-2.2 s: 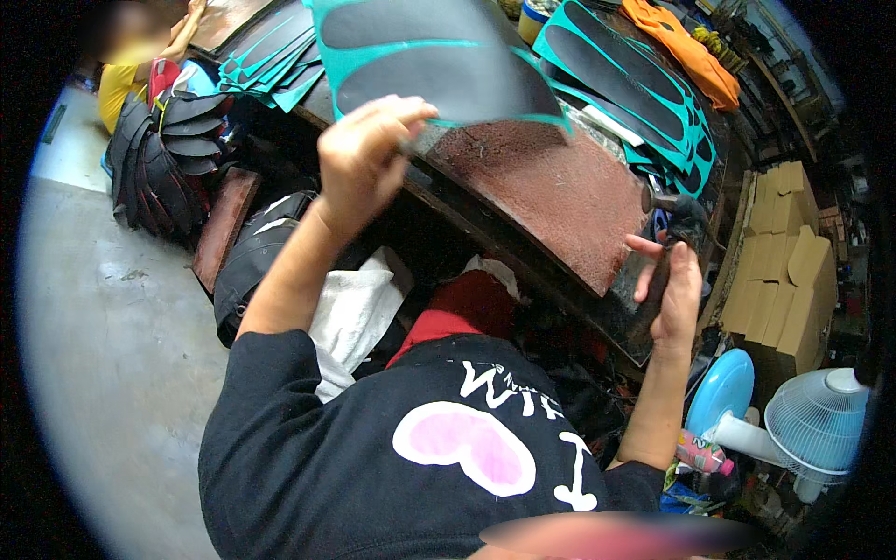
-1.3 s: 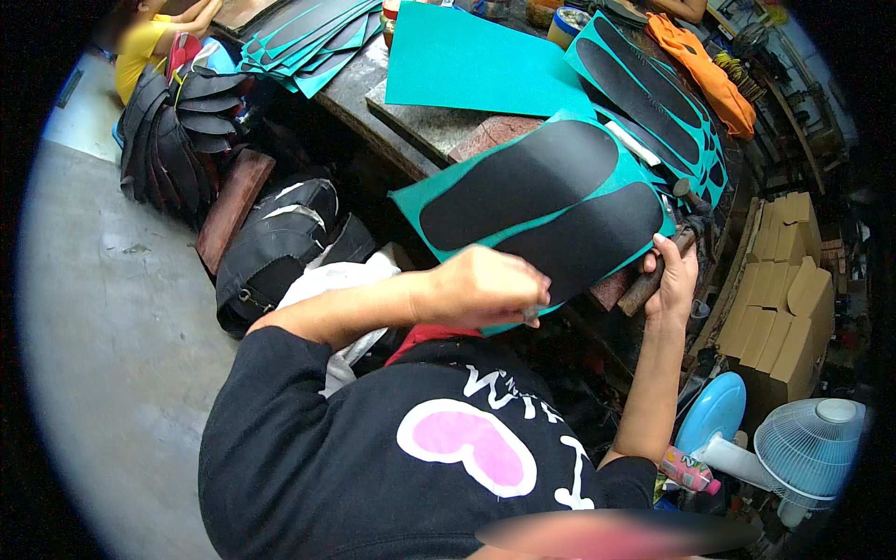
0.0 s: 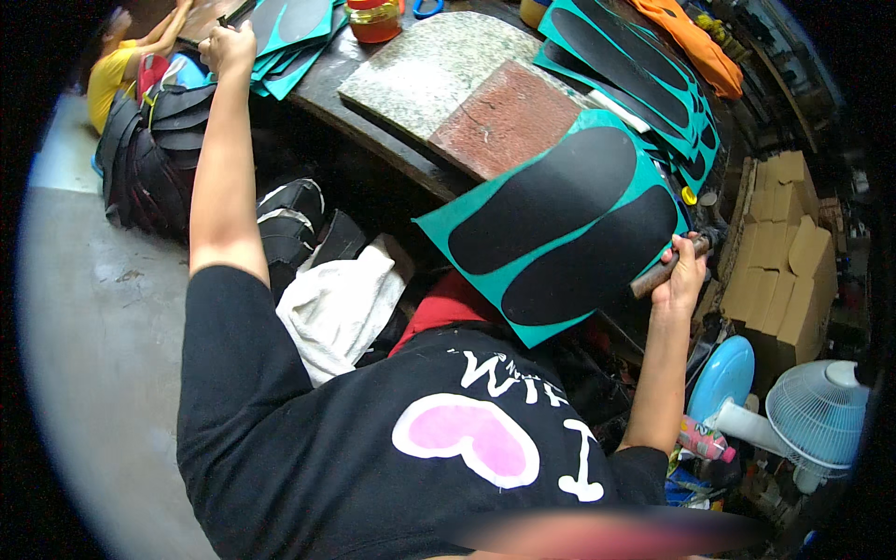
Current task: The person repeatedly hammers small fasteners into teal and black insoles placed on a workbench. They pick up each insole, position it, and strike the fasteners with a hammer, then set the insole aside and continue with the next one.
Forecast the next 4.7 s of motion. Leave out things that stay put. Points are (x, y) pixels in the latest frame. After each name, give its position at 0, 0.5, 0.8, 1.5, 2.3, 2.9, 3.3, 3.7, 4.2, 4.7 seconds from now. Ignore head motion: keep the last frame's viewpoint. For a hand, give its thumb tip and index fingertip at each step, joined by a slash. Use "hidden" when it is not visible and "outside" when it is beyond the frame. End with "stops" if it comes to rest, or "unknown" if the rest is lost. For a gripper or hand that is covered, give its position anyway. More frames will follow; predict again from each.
teal sheet with two black insoles: (563, 235) (543, 186) (540, 145) (537, 182) (550, 186) stops
claw hammer with wooden handle: (683, 255) (657, 281) (678, 248) (675, 237) (649, 192) (644, 102) (679, 121) (663, 140) (646, 149) (646, 153)
slim metal punch: (227, 25) (422, 120) (468, 44) (486, 67) (509, 76) (549, 84) (526, 81) (523, 81) (548, 85) (568, 96)
left hand: (252, 25)/(230, 36) (450, 149)/(435, 124) (466, 74)/(460, 56) (475, 96)/(475, 73) (523, 77)/(519, 76) (552, 98)/(542, 91) (537, 83)/(531, 78) (537, 79)/(533, 78) (558, 92)/(553, 87) (573, 108)/(567, 98)
right hand: (676, 234)/(690, 233) (648, 262)/(661, 255) (679, 246)/(672, 236) (666, 242)/(668, 231) (645, 204)/(657, 187) (632, 120)/(653, 88) (666, 145)/(679, 117) (654, 153)/(671, 133) (642, 159)/(657, 144) (639, 165)/(654, 154)

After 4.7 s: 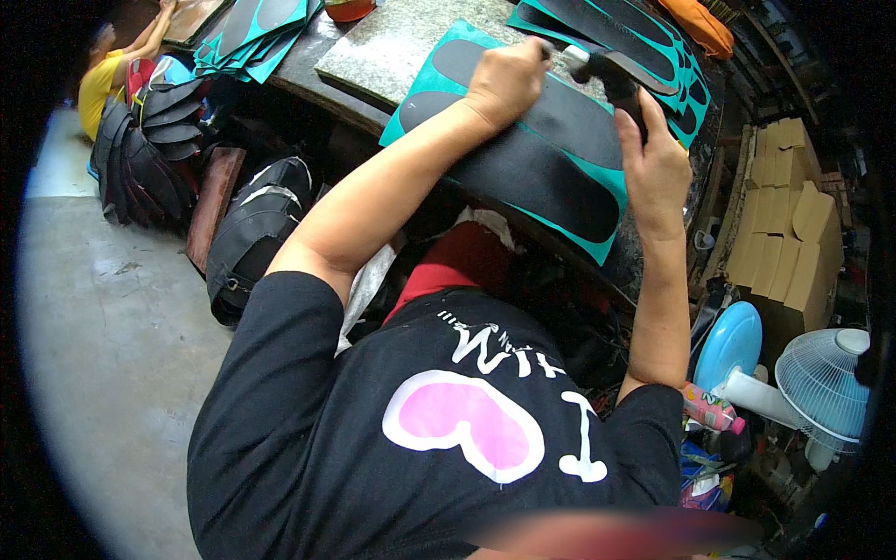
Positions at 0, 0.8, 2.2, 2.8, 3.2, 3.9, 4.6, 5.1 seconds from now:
claw hammer with wooden handle: (624, 98) (723, 98) (676, 69) (697, 74) (697, 84) (636, 98) (647, 117) (680, 58)
slim metal punch: (542, 52) (546, 58) (504, 43) (526, 44) (515, 43) (526, 44) (487, 17) (523, 43)
left hand: (549, 63)/(542, 54) (558, 63)/(551, 56) (515, 42)/(509, 41) (536, 51)/(528, 40) (523, 40)/(521, 41) (543, 49)/(537, 46) (498, 20)/(497, 23) (529, 48)/(522, 40)
right hand: (617, 110)/(634, 100) (696, 129)/(708, 110) (659, 101)/(675, 78) (672, 104)/(690, 83) (680, 115)/(695, 90) (629, 108)/(645, 96) (643, 130)/(660, 116) (640, 82)/(662, 50)

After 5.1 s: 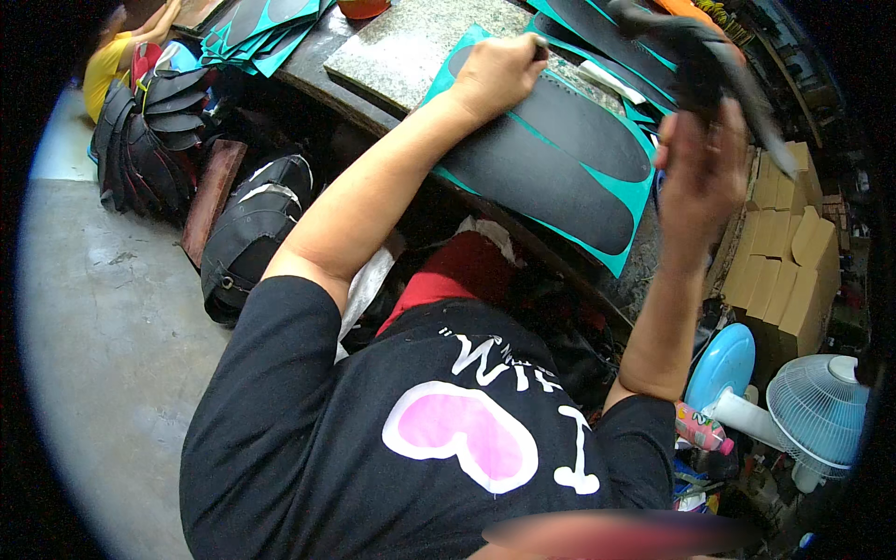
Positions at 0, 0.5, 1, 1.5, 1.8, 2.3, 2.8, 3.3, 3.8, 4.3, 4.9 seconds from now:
claw hammer with wooden handle: (703, 87) (720, 101) (718, 104) (724, 107) (647, 120) (709, 85) (719, 97) (721, 98) (662, 126) (631, 93) (636, 104)
slim metal punch: (539, 55) (534, 51) (542, 55) (552, 60) (523, 33) (526, 48) (532, 51) (543, 54) (515, 36) (568, 61) (567, 64)
left hand: (546, 60)/(539, 51) (544, 59)/(538, 49) (553, 60)/(545, 53) (565, 68)/(555, 61) (539, 32)/(538, 33) (535, 54)/(527, 45) (544, 54)/(535, 52) (555, 62)/(548, 55) (527, 39)/(524, 41) (560, 74)/(555, 64) (566, 71)/(557, 65)
right hand: (661, 108)/(685, 77) (691, 125)/(711, 102) (692, 128)/(708, 104) (697, 128)/(713, 103) (641, 134)/(658, 116) (688, 109)/(702, 84) (697, 126)/(707, 103) (703, 127)/(713, 99) (657, 141)/(670, 129) (619, 105)/(639, 88) (623, 118)/(639, 103)

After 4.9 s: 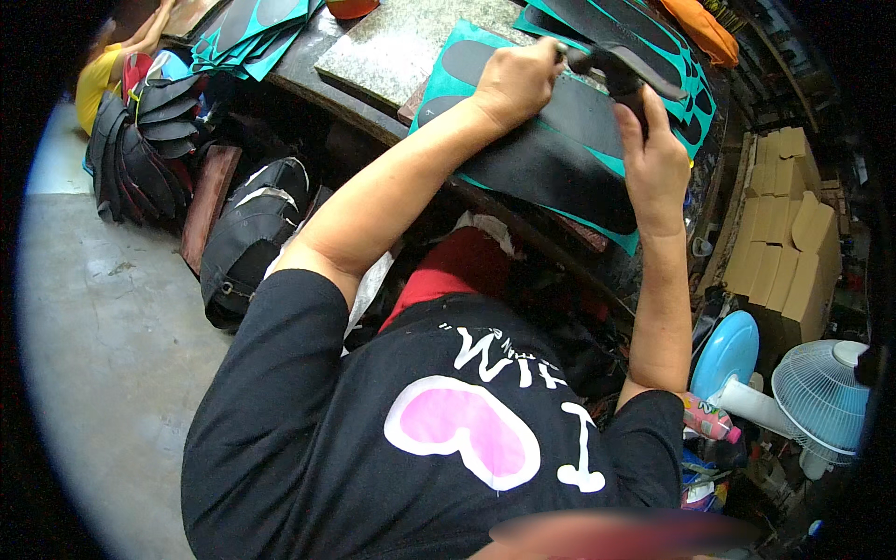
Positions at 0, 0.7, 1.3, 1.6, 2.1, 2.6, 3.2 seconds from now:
teal sheet with two black insoles: (540, 133) (540, 133) (520, 126) (514, 123) (520, 113) stops
claw hammer with wooden handle: (630, 92) (624, 82) (603, 144) (613, 157) (599, 127) stops
slim metal punch: (559, 55) (560, 54) (441, 33) (425, 18) (448, 1) (446, 22) (446, 22)
left hand: (558, 62)/(549, 57) (558, 70)/(551, 55) (453, 31)/(449, 33) (440, 31)/(419, 27) (457, 12)/(438, 6) (390, 22)/(369, 8) (359, 34)/(350, 1)
right hand: (617, 107)/(633, 91) (613, 96)/(635, 76) (606, 161)/(613, 126) (634, 192)/(664, 157) (639, 181)/(656, 154) (715, 309)/(706, 296) (803, 291)/(783, 223)

